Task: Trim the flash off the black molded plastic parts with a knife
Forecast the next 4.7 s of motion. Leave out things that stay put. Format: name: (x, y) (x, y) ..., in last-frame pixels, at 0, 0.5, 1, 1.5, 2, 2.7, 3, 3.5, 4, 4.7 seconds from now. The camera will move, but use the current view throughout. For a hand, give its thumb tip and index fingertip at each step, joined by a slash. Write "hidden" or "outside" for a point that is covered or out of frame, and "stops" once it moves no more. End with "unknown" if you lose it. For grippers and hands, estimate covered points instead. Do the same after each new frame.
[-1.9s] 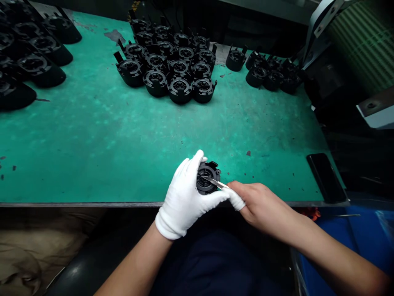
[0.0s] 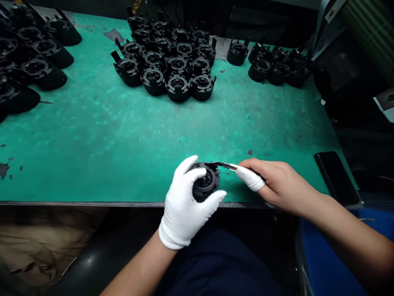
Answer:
black round molded plastic part: (206, 181) (205, 179) (205, 179) (205, 179) (205, 179) (213, 175) (213, 176) (214, 175) (213, 177) (214, 172)
slim metal trimming knife: (236, 169) (232, 168) (227, 170) (231, 187) (232, 183) (236, 175) (238, 192) (239, 184) (232, 161) (241, 179)
left hand: (220, 193)/(207, 177) (218, 194)/(204, 184) (220, 191)/(194, 157) (220, 190)/(200, 161) (224, 191)/(197, 161) (228, 189)/(205, 151) (231, 191)/(210, 157) (233, 192)/(212, 159) (229, 212)/(202, 176) (230, 193)/(216, 153)
right hand: (247, 178)/(238, 174) (240, 176)/(230, 172) (239, 174)/(225, 170) (250, 194)/(232, 190) (237, 199)/(224, 194) (254, 184)/(237, 175) (257, 201)/(237, 192) (255, 195)/(237, 182) (233, 171)/(223, 161) (258, 193)/(240, 176)

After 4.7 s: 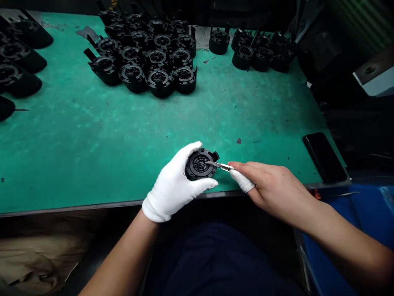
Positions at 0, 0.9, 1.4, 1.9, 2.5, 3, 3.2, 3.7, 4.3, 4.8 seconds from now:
black round molded plastic part: (201, 164) (204, 169) (203, 169) (205, 168) (204, 169) (204, 169) (198, 166) (197, 163) (205, 172) (204, 172)
slim metal trimming knife: (228, 169) (229, 177) (223, 167) (223, 162) (229, 175) (234, 173) (228, 172) (223, 164) (227, 184) (225, 182)
left hand: (217, 183)/(201, 145) (221, 183)/(200, 155) (221, 181)/(200, 153) (218, 177)/(198, 153) (222, 178)/(200, 156) (217, 182)/(201, 150) (208, 182)/(201, 147) (205, 182)/(203, 147) (223, 187)/(200, 156) (222, 186)/(200, 156)
right hand: (245, 180)/(228, 165) (237, 185)/(223, 176) (238, 174)/(224, 163) (235, 168)/(224, 159) (243, 185)/(234, 173) (245, 184)/(233, 173) (241, 178)/(230, 170) (237, 167)/(226, 161) (249, 195)/(225, 180) (245, 194)/(222, 181)

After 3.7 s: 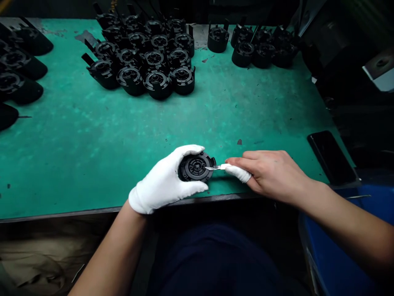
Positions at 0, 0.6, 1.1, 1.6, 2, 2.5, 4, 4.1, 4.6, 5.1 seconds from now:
black round molded plastic part: (196, 168) (204, 177) (203, 177) (200, 171) (184, 173) (187, 172) (190, 174) stops
slim metal trimming knife: (223, 167) (228, 188) (225, 186) (236, 180) (217, 178) (213, 167) (206, 164) (219, 166) (219, 176) (220, 178)
left hand: (204, 186)/(201, 151) (223, 192)/(199, 160) (222, 191)/(198, 160) (204, 181)/(198, 146) (199, 186)/(177, 147) (202, 181)/(178, 152) (205, 174)/(182, 156) (206, 178)/(184, 155) (202, 182)/(189, 151) (202, 182)/(189, 151)
right hand: (237, 170)/(226, 164) (250, 199)/(225, 184) (246, 198)/(223, 184) (251, 191)/(232, 183) (233, 183)/(218, 175) (235, 176)/(217, 164) (223, 174)/(210, 163) (230, 177)/(217, 169) (240, 185)/(216, 171) (242, 188)/(216, 173)

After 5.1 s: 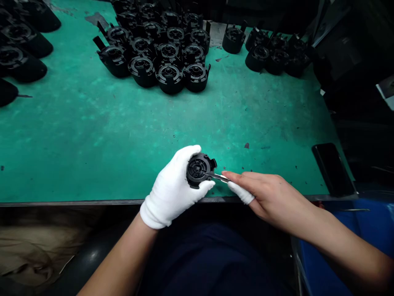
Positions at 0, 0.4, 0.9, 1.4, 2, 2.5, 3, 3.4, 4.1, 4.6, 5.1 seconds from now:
black round molded plastic part: (199, 170) (201, 170) (203, 170) (203, 171) (195, 170) (191, 170) (174, 160) (172, 158) (173, 159) (179, 215) (188, 204)
slim metal trimming knife: (226, 179) (224, 182) (224, 177) (222, 179) (209, 206) (203, 220) (257, 167) (196, 174) (202, 166) (215, 216) (202, 206)
left hand: (209, 182)/(198, 150) (210, 182)/(204, 151) (207, 185)/(209, 152) (206, 188)/(211, 153) (210, 178)/(186, 153) (211, 180)/(184, 155) (153, 169)/(127, 135) (183, 172)/(164, 133) (184, 171)/(166, 134) (172, 219)/(167, 182) (180, 201)/(177, 189)
right hand: (248, 191)/(223, 174) (246, 194)/(221, 178) (244, 188)/(220, 177) (242, 185)/(222, 183) (207, 238)/(200, 234) (204, 217)/(198, 231) (257, 174)/(244, 168) (214, 182)/(197, 169) (216, 173)/(203, 163) (187, 240)/(188, 202) (209, 211)/(202, 229)

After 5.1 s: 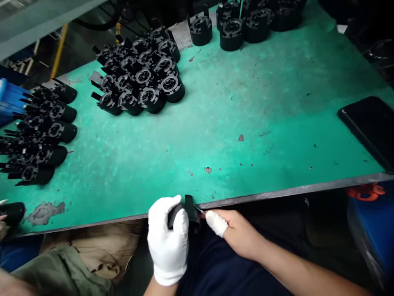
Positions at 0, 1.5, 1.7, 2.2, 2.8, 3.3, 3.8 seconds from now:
black round molded plastic part: (185, 215) (190, 242) (183, 257) (175, 219) stops
slim metal trimming knife: (204, 212) (209, 217) (204, 225) (194, 215) (191, 209) (193, 211) (192, 214)
left hand: (180, 212)/(176, 200) (151, 250)/(154, 213) (195, 269)/(170, 217) (187, 217)/(172, 206) (187, 221)/(177, 215) (188, 218)/(179, 218) (188, 220)/(184, 224)
right hand: (209, 218)/(208, 234) (200, 232)/(190, 215) (188, 246)/(182, 243) (199, 221)/(195, 236) (196, 211)/(186, 222) (196, 214)/(192, 228) (197, 218)/(199, 234)

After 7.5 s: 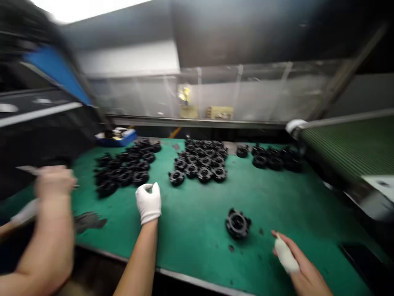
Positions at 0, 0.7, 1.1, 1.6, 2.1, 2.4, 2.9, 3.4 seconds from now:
black round molded plastic part: (238, 224) (243, 231) (240, 235) (227, 225) (222, 232) (219, 232) (221, 234) (224, 239)
slim metal trimming knife: hidden (266, 240) (277, 218) (246, 231) (258, 222) (239, 235) (253, 208) (239, 243)
left hand: (165, 186)/(160, 184) (252, 244)/(243, 209) (242, 242)/(242, 210) (238, 241)/(223, 204) (222, 237)/(225, 210) (229, 247)/(214, 206) (228, 250)/(220, 210) (239, 255)/(222, 217)

